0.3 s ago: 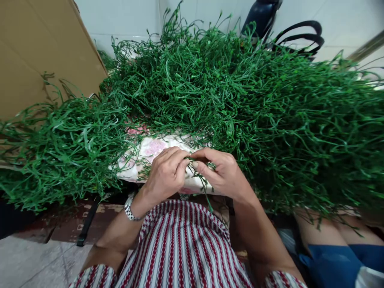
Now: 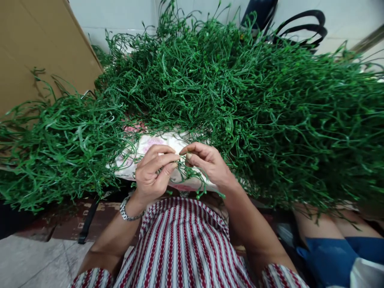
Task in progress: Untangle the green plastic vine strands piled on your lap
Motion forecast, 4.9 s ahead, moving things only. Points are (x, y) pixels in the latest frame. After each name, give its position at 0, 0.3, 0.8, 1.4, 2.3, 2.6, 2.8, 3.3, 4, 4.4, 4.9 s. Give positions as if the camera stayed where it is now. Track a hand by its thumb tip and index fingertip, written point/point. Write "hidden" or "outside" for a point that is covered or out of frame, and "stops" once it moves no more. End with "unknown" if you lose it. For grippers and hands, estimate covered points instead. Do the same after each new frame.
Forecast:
green plastic vine sprig: (187, 170) (178, 166) (176, 165) (181, 164) (175, 172) (175, 173) (175, 173) (176, 173) (182, 174) (182, 178) (185, 173)
left hand: (173, 163)/(179, 160) (168, 154)/(171, 152) (169, 155)/(170, 153) (174, 164)/(185, 162) (171, 157)/(174, 158) (179, 163)/(180, 162) (176, 165)/(178, 165) (178, 163)/(179, 166) (178, 167)/(180, 173) (181, 168)/(181, 175) (182, 169)/(187, 172)
right hand: (186, 157)/(181, 155) (195, 154)/(188, 148) (187, 162)/(184, 160) (187, 157)/(187, 163) (179, 165)/(178, 162) (182, 164)/(182, 164) (183, 165)/(183, 166) (183, 166)/(181, 160) (187, 169)/(185, 169) (190, 171)/(189, 171) (193, 168)/(186, 164)

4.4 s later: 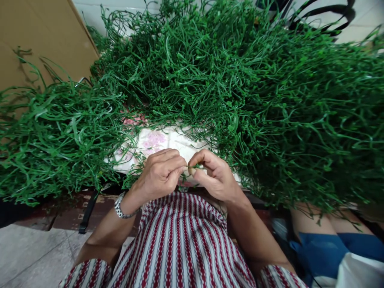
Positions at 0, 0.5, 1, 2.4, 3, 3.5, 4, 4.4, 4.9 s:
green plastic vine sprig: (185, 176) (188, 170) (180, 185) (183, 178) (181, 188) (183, 177) (182, 183) (171, 196) (184, 174)
left hand: (184, 165)/(184, 173) (185, 166)/(190, 169) (186, 174)/(187, 183) (185, 165)/(185, 172) (189, 175)/(185, 183) (189, 159)/(186, 162) (186, 172)/(183, 181) (185, 178)/(177, 187) (188, 155)/(186, 160)
right hand: (194, 168)/(193, 169) (197, 165)/(190, 161) (192, 175)/(194, 184) (184, 172)/(190, 174) (193, 186)/(195, 194) (186, 163)/(187, 160) (189, 175)/(194, 181) (199, 187)/(199, 193) (183, 163)/(184, 164)

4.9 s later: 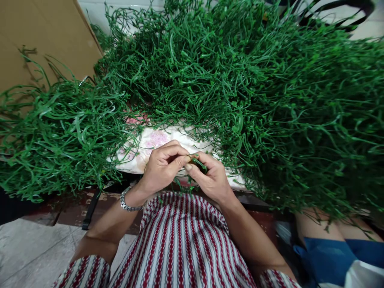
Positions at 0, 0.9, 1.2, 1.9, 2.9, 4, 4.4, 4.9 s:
green plastic vine sprig: (186, 176) (188, 165) (185, 177) (179, 178) (184, 165) (186, 170) (187, 174) (191, 175)
left hand: (191, 156)/(188, 161) (191, 146)/(190, 153) (192, 143)/(187, 150) (187, 145)/(183, 148) (198, 143)/(197, 149) (181, 163)/(184, 167) (185, 169)/(189, 170) (183, 170)/(193, 165)
right hand: (186, 164)/(186, 166) (195, 160)/(193, 155) (186, 165)/(184, 170) unknown

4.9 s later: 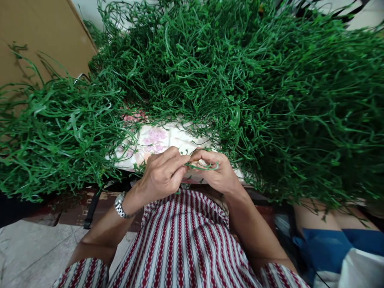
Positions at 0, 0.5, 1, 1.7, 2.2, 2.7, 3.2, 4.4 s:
green plastic vine sprig: (190, 170) (187, 175) (178, 194) (182, 176) (181, 177) (174, 177) (174, 162) (178, 169)
left hand: (182, 165)/(192, 160) (174, 170)/(177, 176) (179, 184)/(172, 188) (184, 164)/(187, 165) (187, 164)/(187, 166) (180, 156)/(176, 160) (182, 149)/(179, 152) (179, 154)/(176, 155)
right hand: (188, 165)/(190, 169) (184, 169)/(190, 174) (183, 184)/(188, 191) (187, 162)/(182, 154) (182, 169)/(185, 173) (196, 162)/(193, 168) (182, 163)/(181, 152) (181, 164)/(183, 170)

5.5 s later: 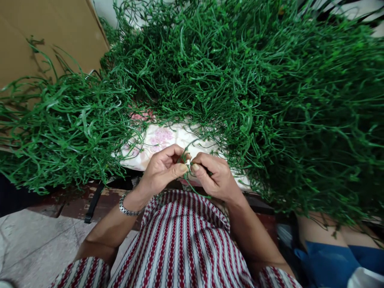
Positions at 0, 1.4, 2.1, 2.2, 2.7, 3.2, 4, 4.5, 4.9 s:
green plastic vine sprig: (187, 170) (183, 165) (185, 172) (181, 170) (177, 175) (172, 167) (164, 162) (183, 167) (181, 167)
left hand: (188, 164)/(187, 160) (185, 160)/(190, 161) (188, 159)/(187, 157) (187, 158)/(185, 160) (190, 170)/(182, 175) (186, 151)/(180, 160) (170, 138)/(168, 152) (185, 146)/(182, 154) (187, 145)/(183, 157)
right hand: (193, 166)/(194, 171) (214, 157)/(210, 171) (185, 163)/(186, 164) (186, 163)/(186, 166) (188, 176)/(195, 183) (193, 158)/(192, 167) (184, 174)/(186, 183) (183, 163)/(179, 160) (180, 171)/(185, 176)

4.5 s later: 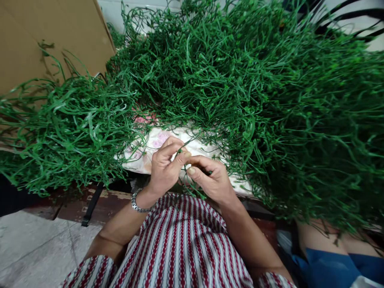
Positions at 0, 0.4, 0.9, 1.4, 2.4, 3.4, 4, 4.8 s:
green plastic vine sprig: (187, 172) (185, 172) (179, 174) (186, 177) (203, 176) (182, 165) (183, 170) (178, 172)
left hand: (190, 151)/(186, 159) (192, 151)/(188, 163) (175, 140)/(171, 150) (183, 144)/(182, 151) (195, 169)/(195, 171) (178, 176)/(187, 170) (172, 163)/(174, 166) (176, 172)/(181, 169)
right hand: (188, 169)/(183, 165) (184, 176)/(189, 181) outside unknown

